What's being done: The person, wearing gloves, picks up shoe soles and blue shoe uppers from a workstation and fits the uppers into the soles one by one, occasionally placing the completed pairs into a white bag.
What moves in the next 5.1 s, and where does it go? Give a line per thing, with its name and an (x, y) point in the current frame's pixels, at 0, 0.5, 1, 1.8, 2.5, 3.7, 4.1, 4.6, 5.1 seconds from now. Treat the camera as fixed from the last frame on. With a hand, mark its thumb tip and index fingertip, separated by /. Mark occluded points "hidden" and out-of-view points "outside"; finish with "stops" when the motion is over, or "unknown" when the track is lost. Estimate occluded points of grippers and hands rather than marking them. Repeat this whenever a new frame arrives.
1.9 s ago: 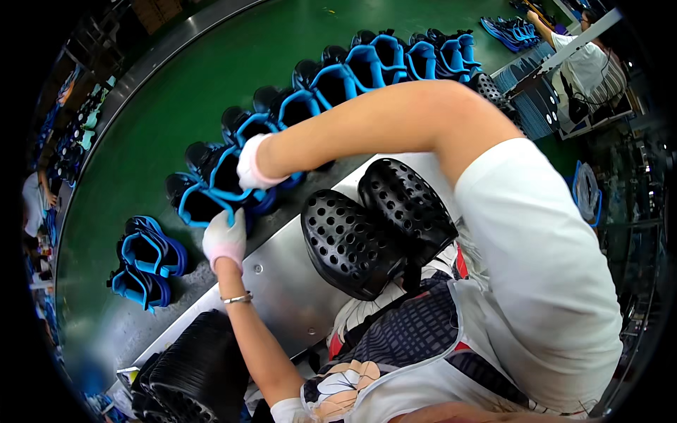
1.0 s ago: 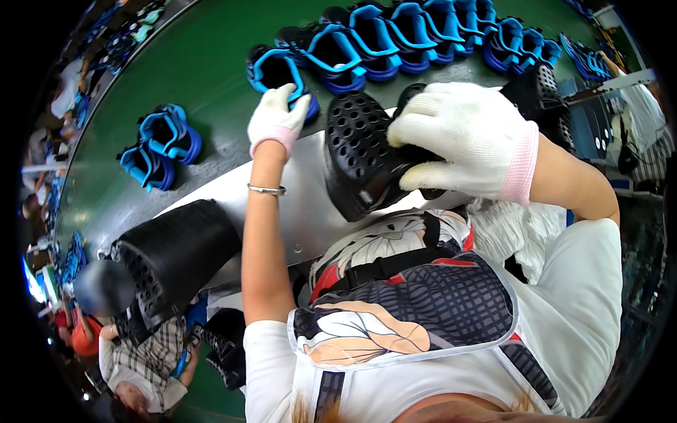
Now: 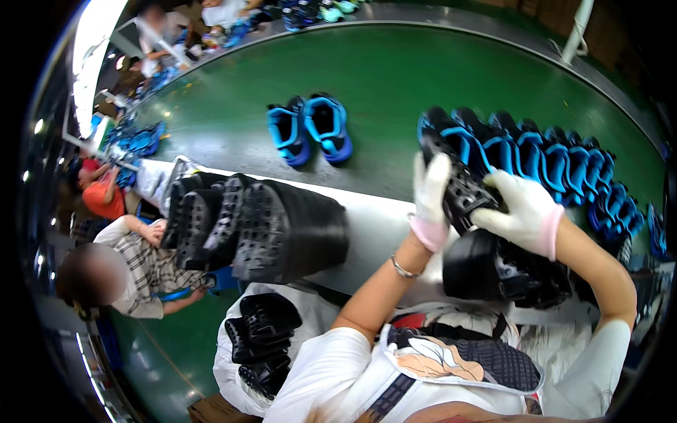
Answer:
black and blue sneaker: (453, 143) (442, 141) (432, 139) (428, 140) (417, 134) (398, 137) stops
black and blue sneaker: (489, 143) (489, 143) (489, 143) (489, 143) (489, 143) (489, 143) (489, 143) (489, 143) (456, 144)
black perforated shoe insert: (555, 259) (555, 259) (555, 259) (555, 259) (555, 259) (593, 261) (523, 202) (472, 179) (479, 157)
left hand: (433, 156)/(450, 157) (434, 167)/(443, 169) (457, 187)/(450, 186) (458, 189)/(450, 190) (422, 164)/(409, 161) (473, 190)/(472, 182) (511, 179)/(540, 173) (477, 175)/(482, 171) (482, 191)/(472, 172)
right hand: (477, 215)/(490, 194) (479, 184)/(492, 183) (448, 163)/(450, 159) (442, 158)/(440, 152) (576, 206)/(577, 204) (606, 294)/(616, 271) (559, 246)/(558, 218) (500, 201)/(516, 195) (491, 154)/(512, 157)

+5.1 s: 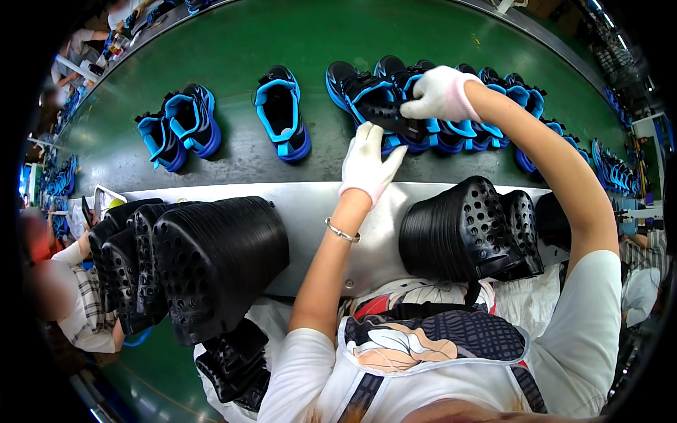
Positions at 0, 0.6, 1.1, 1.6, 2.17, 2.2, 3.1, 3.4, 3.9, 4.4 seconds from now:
black and blue sneaker: (365, 100) (356, 98) (359, 93) (341, 104) (336, 98) (321, 109) stops
black and blue sneaker: (407, 85) (407, 85) (407, 85) (407, 85) (407, 85) (407, 85) (407, 85) (407, 85) (389, 90) (375, 95)
black perforated shoe insert: (486, 222) (486, 222) (486, 222) (486, 222) (509, 220) (508, 223) (428, 168) (400, 155) (411, 110) hidden
left hand: (401, 150)/(386, 131) (394, 148)/(383, 145) (396, 139)/(382, 136) (359, 135)/(343, 142) (369, 137)/(359, 123) (376, 139)/(366, 124) (398, 152)/(412, 137) (370, 139)/(386, 134) (406, 137)/(400, 119) (407, 145)/(395, 142)
right hand: (406, 110)/(433, 108) (367, 107)/(365, 102) (366, 113)/(374, 101) (533, 232)/(531, 219) (517, 255)/(520, 231) (518, 256)/(521, 232) (459, 204)/(467, 175) (428, 186)/(443, 177) (428, 113)/(445, 107) (382, 102)/(380, 99)

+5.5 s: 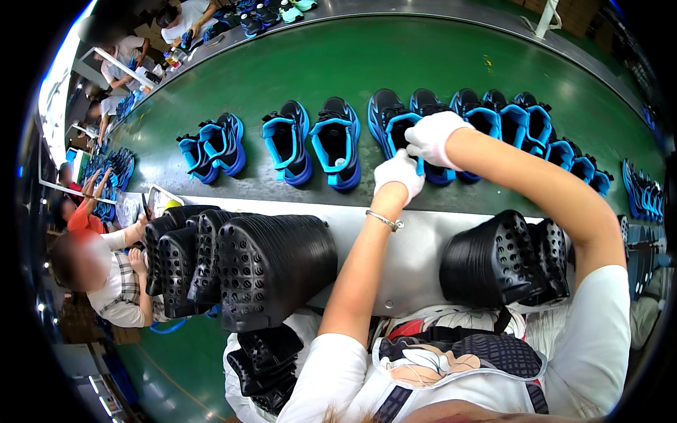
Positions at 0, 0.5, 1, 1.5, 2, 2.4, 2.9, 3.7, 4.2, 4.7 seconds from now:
black and blue sneaker: (396, 129) (396, 134) (382, 136) stops
black and blue sneaker: (434, 122) (434, 122) (434, 122) (434, 122) (434, 122) (434, 122) (422, 120) (418, 124) (411, 120) (408, 119)
black perforated shoe insert: (551, 257) (551, 257) (551, 257) (552, 259) (490, 220) (447, 172) (459, 146) hidden hidden hidden
left hand: (422, 172)/(410, 162) (416, 167)/(400, 170) (399, 168)/(384, 170) (442, 180)/(433, 158) (465, 203)/(519, 184) (444, 171)/(458, 161) (440, 166)/(433, 148) (439, 171)/(433, 169) (436, 164)/(429, 164) (432, 159)/(417, 160)
right hand: (414, 152)/(422, 148) (572, 231)/(574, 226) (565, 293)/(569, 265) (569, 293)/(576, 274) (529, 278)/(534, 249) (482, 212)/(503, 196) (480, 153)/(500, 152) (425, 143)/(432, 142) (431, 137)/(425, 132) (417, 144)/(422, 138)

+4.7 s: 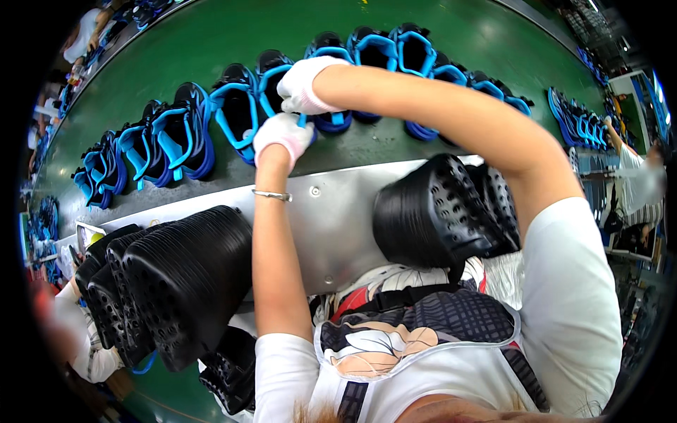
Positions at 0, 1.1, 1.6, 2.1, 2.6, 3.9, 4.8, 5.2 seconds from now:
black and blue sneaker: (278, 87) (254, 110) stops
black and blue sneaker: (329, 69) (315, 98) (311, 99) (302, 94) (302, 94) (302, 94) (294, 109) (294, 105)
black perforated shoe insert: (463, 203) (428, 191) (434, 194) (430, 159) (411, 119) (312, 120) hidden hidden
black perforated shoe insert: hidden hidden hidden hidden (359, 171) (357, 225) stops
left hand: (310, 121)/(297, 126) (344, 135)/(326, 134) (340, 138)/(325, 138) (355, 115)/(356, 91) (336, 143)/(335, 118) (299, 137)/(297, 132) (343, 139)/(340, 147) (344, 136)/(336, 140)
right hand: (286, 108)/(293, 101) (470, 244)/(468, 211) (471, 250)/(466, 212) (488, 233)/(494, 184) (471, 172)/(462, 122) (329, 136)/(354, 121) (321, 120)/(318, 116) (306, 111)/(310, 108)

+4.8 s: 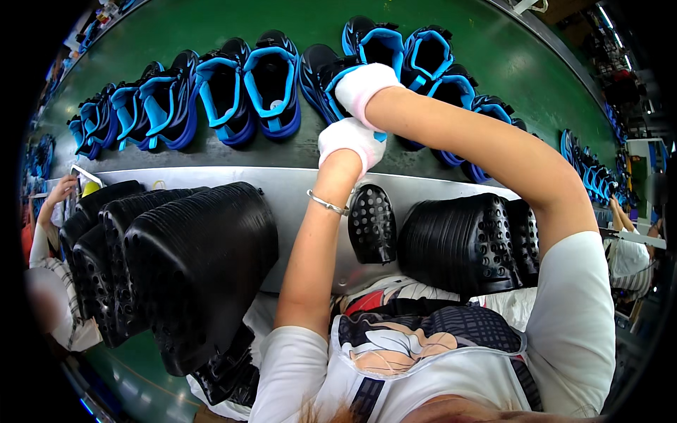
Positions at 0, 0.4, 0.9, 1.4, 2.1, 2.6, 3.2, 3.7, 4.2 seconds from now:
black and blue sneaker: (331, 88) (332, 84) (309, 58) hidden hidden hidden hidden hidden hidden
black and blue sneaker: (376, 49) (376, 49) (376, 49) (348, 49) (392, 105) (365, 82) (349, 80) stops
black and blue sneaker: (426, 56) (426, 56) (426, 56) (398, 53) (405, 78) stops
black and blue sneaker: (452, 93) (452, 93) (429, 93) (448, 112) (471, 111) stops
black perforated shoe insert: (525, 238) (525, 238) (525, 238) (525, 238) (525, 238) (525, 238) (522, 218) (525, 229) (513, 235)
left hand: (376, 131)/(367, 138) (376, 128)/(364, 130) (327, 92)/(318, 63) (375, 80)/(374, 61) (405, 146)/(400, 128) (383, 114)/(373, 97) (374, 195)/(353, 169) (380, 190)/(362, 165) (379, 185)/(362, 164)
right hand: (357, 106)/(352, 101) (343, 93)/(345, 90) (414, 141)/(413, 129) (455, 140)/(453, 138) (541, 174)/(536, 169) (544, 250)/(545, 240) (502, 272)/(510, 251) (520, 274)/(528, 246) (520, 277)/(530, 251)

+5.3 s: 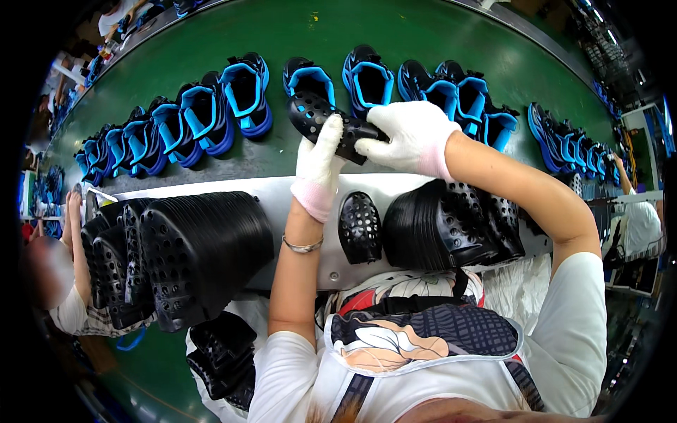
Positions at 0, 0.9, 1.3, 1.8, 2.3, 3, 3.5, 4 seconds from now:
black and blue sneaker: (309, 85) (309, 86) (307, 91) (286, 96) (279, 95) (270, 93) stops
black and blue sneaker: (368, 79) (368, 79) (368, 79) (361, 75) hidden hidden (429, 55) (429, 55)
black perforated shoe insert: (360, 227) (360, 227) (360, 227) (360, 227) (394, 242) (473, 111) (477, 132) (371, 135)
left hand: (334, 119)/(347, 116) (343, 123)/(330, 127) (339, 127)/(331, 130) (306, 117)/(287, 99) (369, 259)/(370, 203) (393, 147)/(399, 86) (395, 105)/(412, 60) (329, 115)/(343, 110)
right hand: (364, 144)/(389, 140) (299, 79)/(306, 83) (297, 96)/(311, 94) (357, 124)/(360, 117) (451, 159)/(438, 150) (443, 126)/(434, 136) (444, 98)/(428, 117) (373, 178)/(398, 150)

